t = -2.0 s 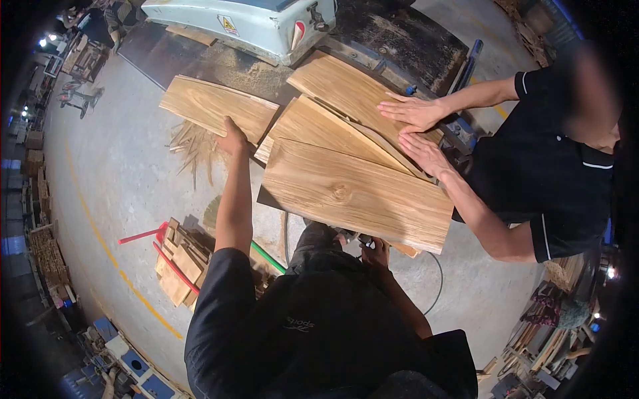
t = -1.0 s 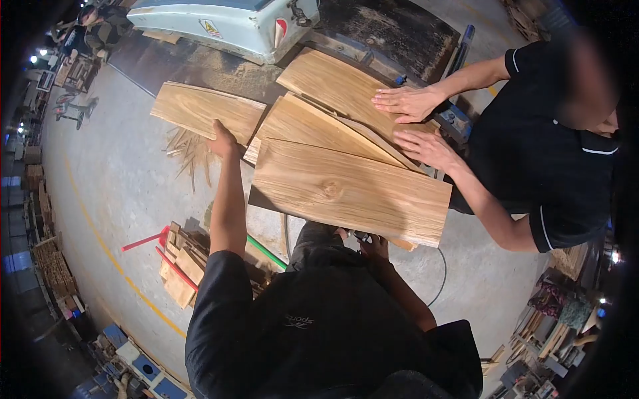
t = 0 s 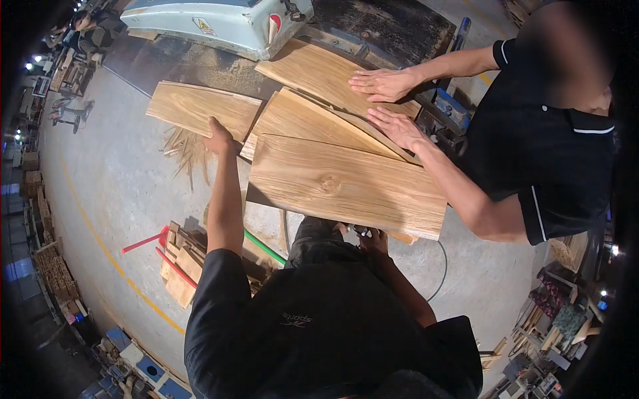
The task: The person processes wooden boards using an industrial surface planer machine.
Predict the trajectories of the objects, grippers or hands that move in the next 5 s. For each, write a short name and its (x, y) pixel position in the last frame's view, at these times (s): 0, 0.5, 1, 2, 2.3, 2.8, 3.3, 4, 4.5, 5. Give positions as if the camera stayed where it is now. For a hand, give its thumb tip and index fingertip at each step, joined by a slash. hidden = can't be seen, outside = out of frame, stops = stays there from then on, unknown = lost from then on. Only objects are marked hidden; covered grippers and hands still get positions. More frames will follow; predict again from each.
light wooden board: (204, 110) (204, 110) (204, 109) (198, 109) (202, 109) (201, 107) (199, 109) (200, 110) (198, 109) (185, 107)
left hand: (212, 117)/(204, 122) (212, 118)/(205, 122) (211, 118)/(204, 123) (209, 118)/(203, 126) (211, 118)/(206, 125) (212, 118)/(205, 126) (210, 119)/(201, 127) (209, 119)/(202, 126) (209, 119)/(203, 125) (180, 120)/(184, 126)
right hand: (358, 238)/(358, 236) (359, 238)/(358, 235) (361, 240)/(358, 233) (361, 236)/(359, 232) (360, 238)/(360, 230) (359, 241)/(358, 234) (361, 238)/(358, 233) (362, 240)/(359, 235) (360, 240)/(362, 236) (359, 240)/(367, 224)

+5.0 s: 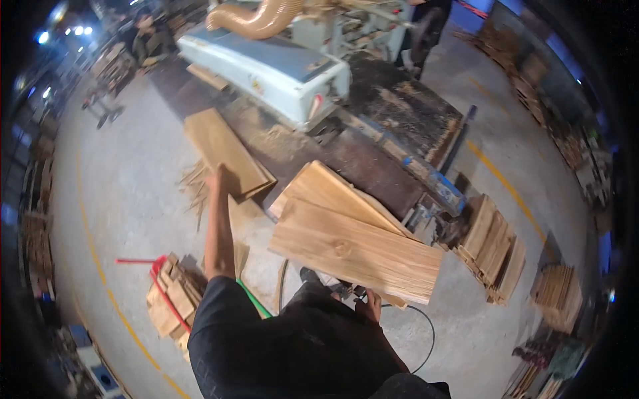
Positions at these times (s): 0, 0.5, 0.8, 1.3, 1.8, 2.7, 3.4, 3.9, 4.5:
light wooden board: (226, 153) (236, 158) (277, 202) (342, 249) (358, 249) (352, 233) stops
pale streaked wooden board: hidden (256, 194) (314, 250) (400, 274) hidden hidden hidden hidden hidden
wide wooden board with a knot: (354, 250) (354, 250) (354, 250) (354, 250) (285, 234) (294, 199) hidden hidden hidden
stack of golden wooden boards: (327, 192) (327, 192) (327, 192) (327, 192) (387, 219) (410, 239) (338, 245) stops
left hand: (218, 163)/(219, 169) (215, 177)/(216, 182) (253, 230)/(257, 238) (363, 290)/(352, 292) (315, 257)/(289, 258) (289, 203)/(260, 197) (296, 195)/(283, 182) stops
right hand: (356, 303)/(365, 289) (357, 301)/(359, 297) (369, 310)/(367, 305) (427, 316)/(428, 319) (435, 244)/(429, 244) (441, 260)/(443, 259) (429, 263)/(440, 263) stops

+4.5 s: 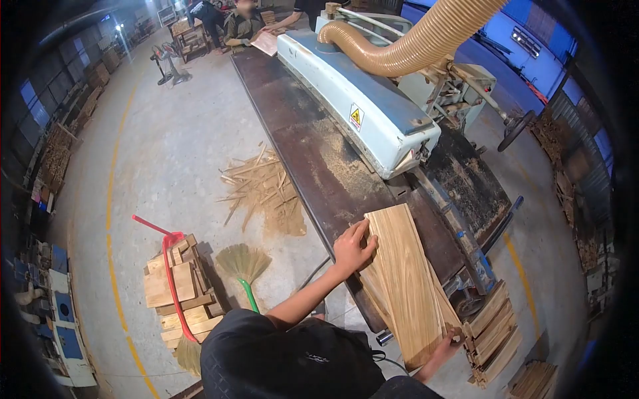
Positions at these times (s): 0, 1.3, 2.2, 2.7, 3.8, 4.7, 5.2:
light wooden board: (410, 284) (413, 298) (459, 265) (463, 259) (436, 230) (433, 221) (477, 262)
pale streaked wooden board: hidden (423, 297) (393, 296) stops
stack of golden wooden boards: (375, 287) (380, 309) (428, 347) stops
left hand: (374, 236)/(368, 222) (411, 344)/(390, 330) (481, 297)/(474, 288) (471, 275)/(464, 272) (452, 251)/(443, 245) (446, 240)/(436, 235) (492, 295)/(483, 298)
right hand: (455, 330)/(461, 330) (444, 323)/(443, 310) (473, 295)/(465, 294) (476, 303)/(472, 303) (455, 292)/(454, 282) (455, 274)/(454, 258) (488, 319)/(487, 300)

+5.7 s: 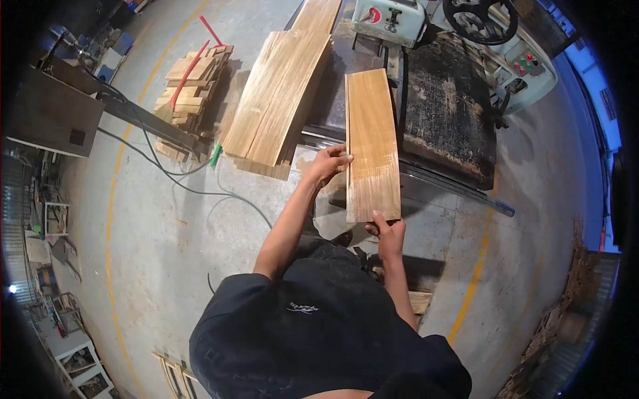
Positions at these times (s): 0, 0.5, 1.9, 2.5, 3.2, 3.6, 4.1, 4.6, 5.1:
light wooden board: (372, 143) (364, 132) (347, 102) (358, 79) (361, 66) (365, 53) (363, 48) (363, 38) hidden
light wooden board: (316, 15) (316, 15) (316, 15) (316, 15) (316, 15) (316, 15) (316, 15) (317, 18) outside
left hand: (349, 155)/(348, 149) (353, 138)/(351, 136) (353, 141)/(343, 122) (363, 113)/(351, 97) (368, 88)/(356, 74) (362, 55)/(355, 50) (333, 21)/(312, 14) (330, 28)/(310, 16) outside
right hand: (377, 211)/(379, 204) (368, 196)/(370, 190) (329, 166)/(344, 149) (339, 153)/(348, 147) (346, 127)/(355, 118) (355, 91)/(361, 81) (353, 69)/(365, 63) (351, 80)/(360, 75) (352, 81)/(360, 75)

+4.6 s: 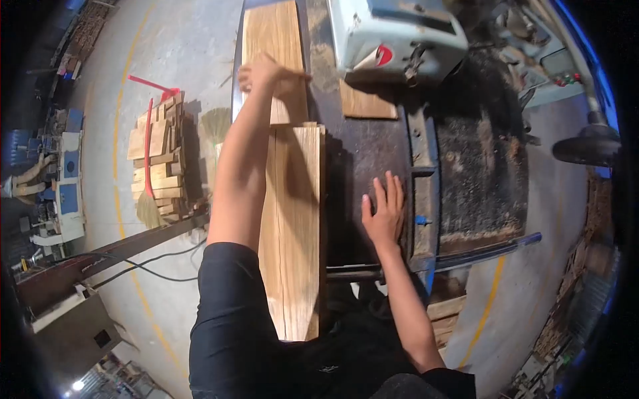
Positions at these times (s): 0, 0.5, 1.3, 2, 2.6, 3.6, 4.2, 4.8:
pale streaked wooden board: (290, 224) (290, 224) (290, 224) (290, 224) (290, 224) (280, 238) (290, 253) (370, 268)
light wooden board: (274, 62) (229, 29) (389, 323) (375, 261) (383, 227) (364, 139) (355, 120) (362, 156)
left hand: (299, 73)/(260, 56) outside (392, 320)/(381, 289) (384, 289)/(362, 277) (389, 241)/(368, 230) (305, 256)/(252, 234) (317, 298)/(277, 269) (382, 280)/(365, 258)
right hand: (370, 196)/(379, 181) (370, 197)/(379, 181) (374, 380)/(393, 361) (372, 307)/(371, 303) (375, 283)/(386, 267) (354, 183)/(381, 163) (350, 140)/(376, 116) (376, 362)/(373, 344)

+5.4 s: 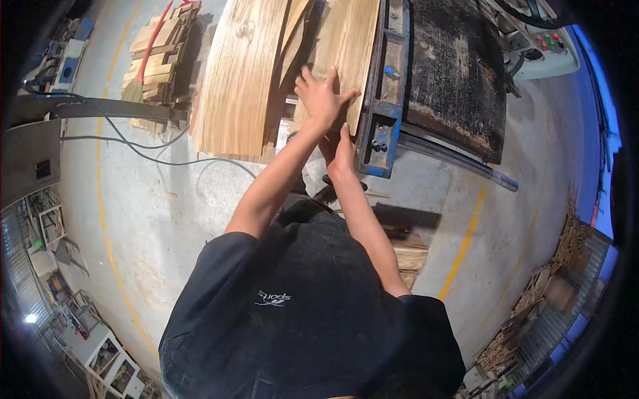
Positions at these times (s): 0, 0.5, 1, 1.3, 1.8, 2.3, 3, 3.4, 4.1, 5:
pale streaked wooden board: (339, 60) (346, 37) (353, 7) outside outside outside hidden hidden hidden hidden
wide wooden board with a knot: (240, 70) (240, 70) (240, 70) (240, 70) (264, 64) (275, 68) (377, 110) (334, 94) (345, 71) (355, 26)
left hand: (357, 91)/(333, 68) (366, 61)/(345, 41) (373, 19)/(352, 7) (356, 7)/outside (246, 63)/(221, 47) (254, 85)/(236, 74) (337, 173)/(320, 141) (316, 124)/(314, 101) (331, 92)/(307, 76) (346, 12)/(329, 5)
right hand: (346, 123)/(337, 122) (352, 93)/(339, 98) (358, 53)/(352, 57) (363, 37)/(351, 37) (368, 13)/(357, 17) (306, 65)/(300, 79) (369, 159)/(345, 166) (360, 150)/(344, 149) (346, 144)/(334, 144) (362, 54)/(350, 58)

